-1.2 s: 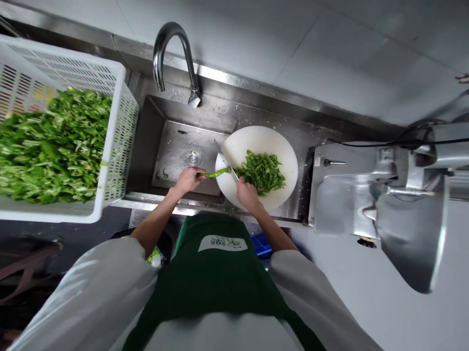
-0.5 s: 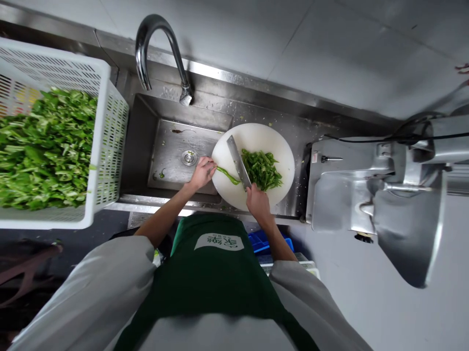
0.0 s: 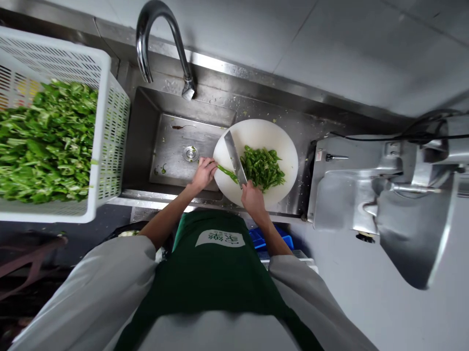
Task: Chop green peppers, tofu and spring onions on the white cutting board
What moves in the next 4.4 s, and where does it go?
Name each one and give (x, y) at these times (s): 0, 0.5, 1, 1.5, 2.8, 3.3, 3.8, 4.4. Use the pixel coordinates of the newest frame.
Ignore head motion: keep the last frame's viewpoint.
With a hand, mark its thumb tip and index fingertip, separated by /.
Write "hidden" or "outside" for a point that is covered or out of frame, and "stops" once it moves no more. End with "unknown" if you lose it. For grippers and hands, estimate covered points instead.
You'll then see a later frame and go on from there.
steel cleaver with black handle: (235, 158) (226, 161) (223, 162) (226, 164) (292, 173) (282, 171) (279, 184) (279, 193)
long green pepper: (228, 173) (223, 174) (224, 174) (224, 173) (115, 247) hidden hidden hidden
heap of chopped green pepper: (262, 168) (262, 168) (262, 168) (262, 168) (262, 168) (262, 168) (268, 168) (273, 168)
left hand: (217, 167)/(220, 167) (219, 173)/(220, 173) (221, 174)/(223, 175) (221, 173)/(222, 173) (123, 250)/(120, 255) (246, 191)/(240, 165) (276, 191)/(272, 173) (277, 194)/(277, 180)
right hand: (243, 185)/(244, 186) (238, 186)/(239, 186) (237, 187)/(237, 186) (238, 186)/(239, 186) (289, 195)/(291, 196) (284, 193)/(284, 196) (270, 200)/(272, 204) (268, 204)/(269, 208)

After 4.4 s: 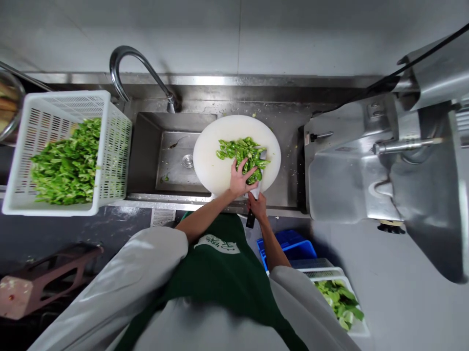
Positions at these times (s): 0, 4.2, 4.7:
steel cleaver with black handle: (258, 180) (166, 167) (179, 175)
left hand: (257, 183)/(255, 168) (81, 148)/(76, 140) (60, 157)/(72, 154)
right hand: (247, 192)/(251, 197) (154, 182)/(171, 191) (170, 187)/(179, 195)

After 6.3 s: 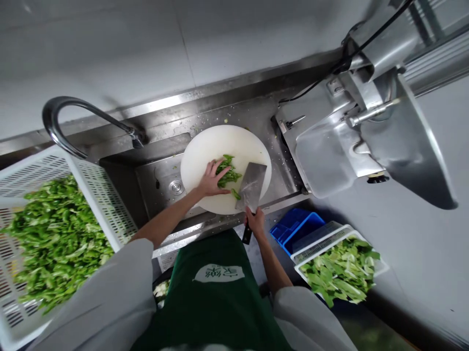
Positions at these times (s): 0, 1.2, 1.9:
steel cleaver with black handle: (252, 187) hidden (280, 185)
small handful of chopped green pepper: (227, 173) (103, 214) hidden
left hand: (231, 192)/(230, 167) (124, 212)/(108, 205) (215, 162)/(216, 156)

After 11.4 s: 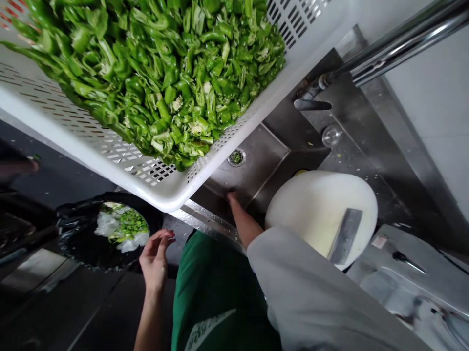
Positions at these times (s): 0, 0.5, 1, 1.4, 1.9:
left hand: (167, 235)/(168, 232) (168, 242)/(168, 237) (170, 247)/(168, 242) (169, 250)/(168, 245) (178, 246)/(177, 240)

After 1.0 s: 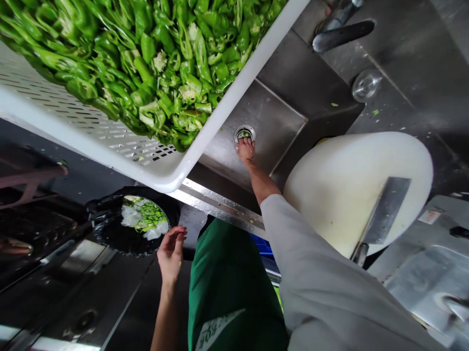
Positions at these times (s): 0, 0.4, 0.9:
left hand: (183, 233)/(182, 229) (183, 237)/(182, 232) (191, 232)/(191, 226)

